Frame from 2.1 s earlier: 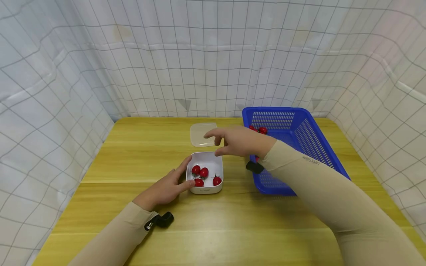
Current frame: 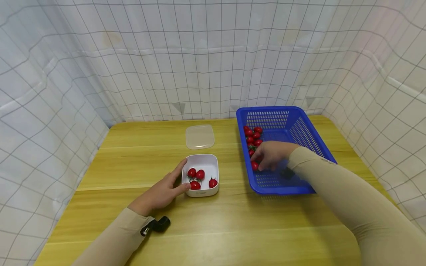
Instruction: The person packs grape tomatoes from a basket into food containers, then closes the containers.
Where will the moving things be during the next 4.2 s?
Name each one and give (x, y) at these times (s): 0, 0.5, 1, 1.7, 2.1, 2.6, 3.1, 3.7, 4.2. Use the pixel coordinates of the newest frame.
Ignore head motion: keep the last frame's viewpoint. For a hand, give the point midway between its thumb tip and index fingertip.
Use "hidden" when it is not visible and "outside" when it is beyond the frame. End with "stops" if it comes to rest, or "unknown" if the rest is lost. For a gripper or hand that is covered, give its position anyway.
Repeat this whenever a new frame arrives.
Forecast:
red grape tomato: (254, 166) (255, 167) (255, 167) (260, 155) (257, 140) (234, 142) (214, 148) (207, 152) (205, 154)
right hand: (248, 167) (248, 168) (248, 168) (254, 158) (250, 144) (226, 145) (207, 153) (201, 158) (199, 158)

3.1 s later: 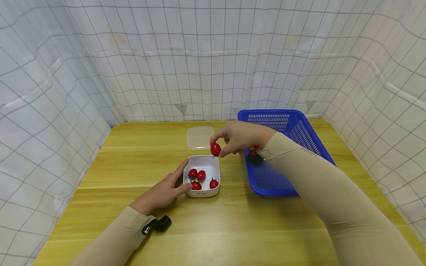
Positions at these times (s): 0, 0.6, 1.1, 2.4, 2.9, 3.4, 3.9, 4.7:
red grape tomato: (215, 149) (208, 153) (207, 155) (205, 188) stops
right hand: (209, 154) (203, 158) (200, 159) (253, 150) (255, 160) (250, 164) stops

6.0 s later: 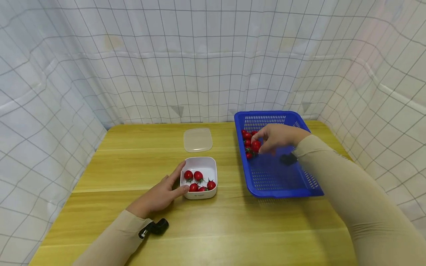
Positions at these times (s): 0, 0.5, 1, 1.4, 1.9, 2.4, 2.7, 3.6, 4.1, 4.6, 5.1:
red grape tomato: (256, 146) (248, 139) (230, 144) (218, 147) (207, 152) (201, 156) (199, 157) (198, 159) (197, 159) (201, 168) (201, 168)
right hand: (249, 149) (241, 143) (223, 147) (210, 151) (202, 157) (196, 161) (195, 162) (193, 164) (191, 163) (203, 148) (244, 141)

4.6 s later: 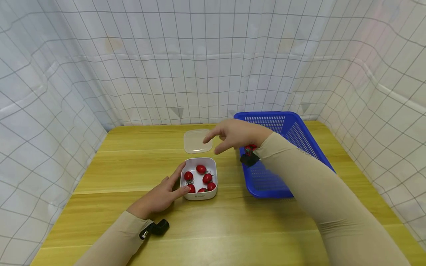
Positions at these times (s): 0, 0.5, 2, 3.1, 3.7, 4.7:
red grape tomato: (256, 150) (256, 150) (257, 153) (244, 138) (222, 149) (203, 159)
right hand: (203, 148) (244, 141) (250, 154) (234, 141) (214, 152) (196, 162)

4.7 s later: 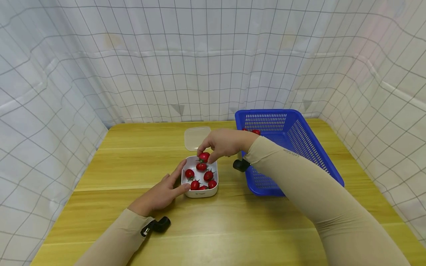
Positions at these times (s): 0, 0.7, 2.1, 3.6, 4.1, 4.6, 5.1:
red grape tomato: (204, 157) (203, 175) stops
right hand: (197, 160) (193, 160) (245, 151) (245, 161) stops

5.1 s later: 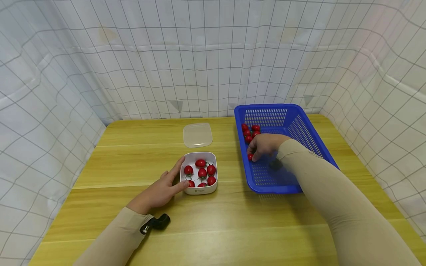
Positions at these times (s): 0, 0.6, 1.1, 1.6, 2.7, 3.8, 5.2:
red grape tomato: (251, 157) (251, 157) (251, 157) (250, 155) (250, 149) (252, 146) (250, 139)
right hand: (244, 159) (245, 159) (245, 159) (244, 158) (243, 152) (244, 148) (244, 142)

